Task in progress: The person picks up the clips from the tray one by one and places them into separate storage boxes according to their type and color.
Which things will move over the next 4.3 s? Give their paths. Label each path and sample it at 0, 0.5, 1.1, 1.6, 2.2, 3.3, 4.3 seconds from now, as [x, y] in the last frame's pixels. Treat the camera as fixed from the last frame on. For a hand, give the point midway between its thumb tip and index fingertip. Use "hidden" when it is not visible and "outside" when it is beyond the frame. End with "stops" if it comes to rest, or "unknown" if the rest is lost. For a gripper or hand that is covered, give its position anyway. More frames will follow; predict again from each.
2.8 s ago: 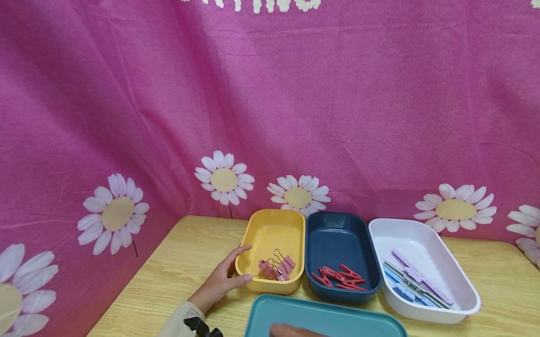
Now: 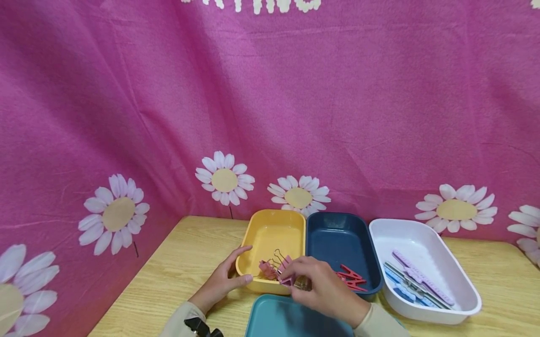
pink binder clip: [287, 280] [292, 273] [292, 273] [296, 271] [286, 271] stops
right hand: [286, 281] [292, 271] [293, 271] [292, 266] stops

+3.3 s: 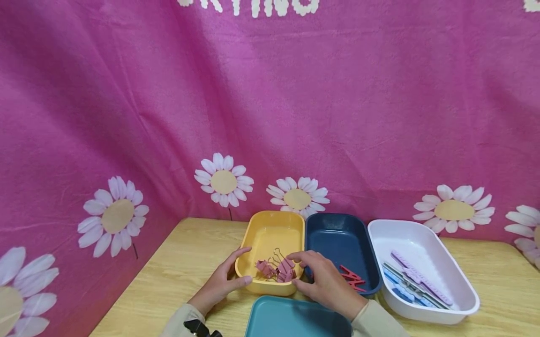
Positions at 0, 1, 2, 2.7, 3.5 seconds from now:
right hand: [292, 265] [291, 267] [292, 266] [304, 262] unknown

